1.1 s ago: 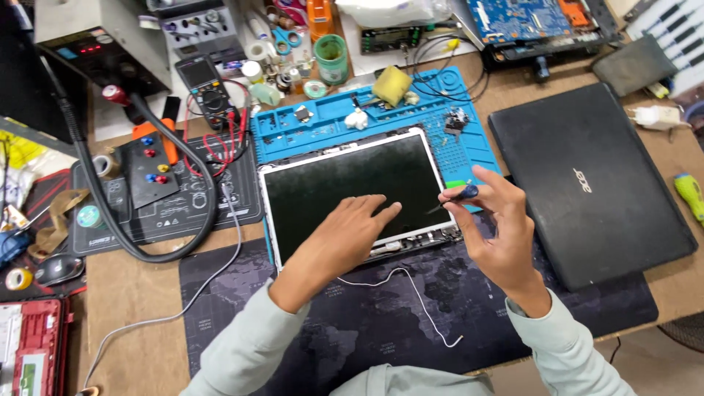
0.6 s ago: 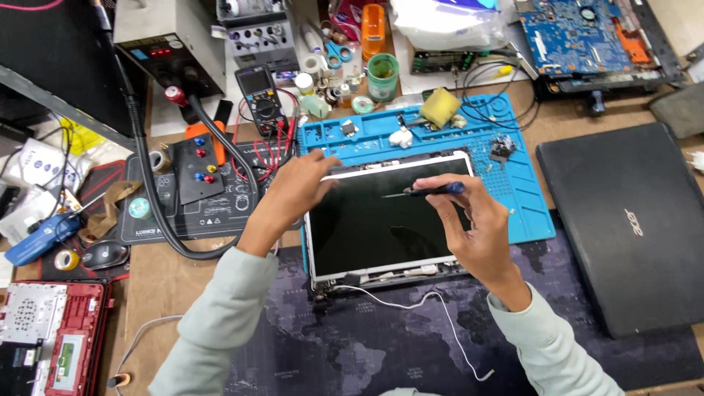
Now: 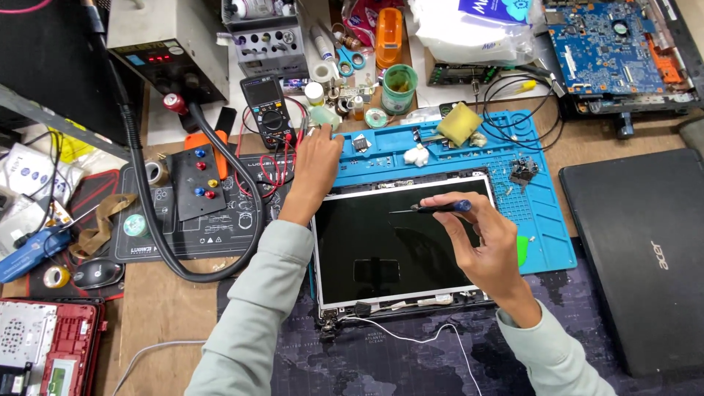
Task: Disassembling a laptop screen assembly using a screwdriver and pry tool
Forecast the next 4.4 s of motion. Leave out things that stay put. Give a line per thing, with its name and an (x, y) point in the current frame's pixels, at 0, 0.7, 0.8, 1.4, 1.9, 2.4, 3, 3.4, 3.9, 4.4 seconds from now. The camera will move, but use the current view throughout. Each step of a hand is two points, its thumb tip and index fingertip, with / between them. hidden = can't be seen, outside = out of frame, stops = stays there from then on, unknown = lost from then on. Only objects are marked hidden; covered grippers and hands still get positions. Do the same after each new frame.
black precision screwdriver with blue cap: (432, 208) (458, 217) (457, 224) (438, 244) (463, 237) (554, 218) (547, 149) (526, 146) stops
tiny metal screw: hidden hidden hidden (355, 229) (374, 228) (483, 229) hidden hidden hidden hidden
left hand: (332, 146)/(337, 145) (342, 181)/(346, 185) (345, 203)/(350, 204) (352, 229)/(355, 230) (370, 233)/(373, 226) (425, 239)/(425, 215) (484, 238)/(483, 199) (484, 229)/(488, 197) stops
right hand: (441, 211)/(437, 202) (477, 219)/(486, 207) (478, 226)/(491, 215) (457, 248)/(474, 242) (485, 241)/(506, 227) (571, 221)/(629, 220) (550, 147)/(589, 121) (524, 147)/(553, 123) (530, 123)/(545, 103) (514, 133)/(549, 120)

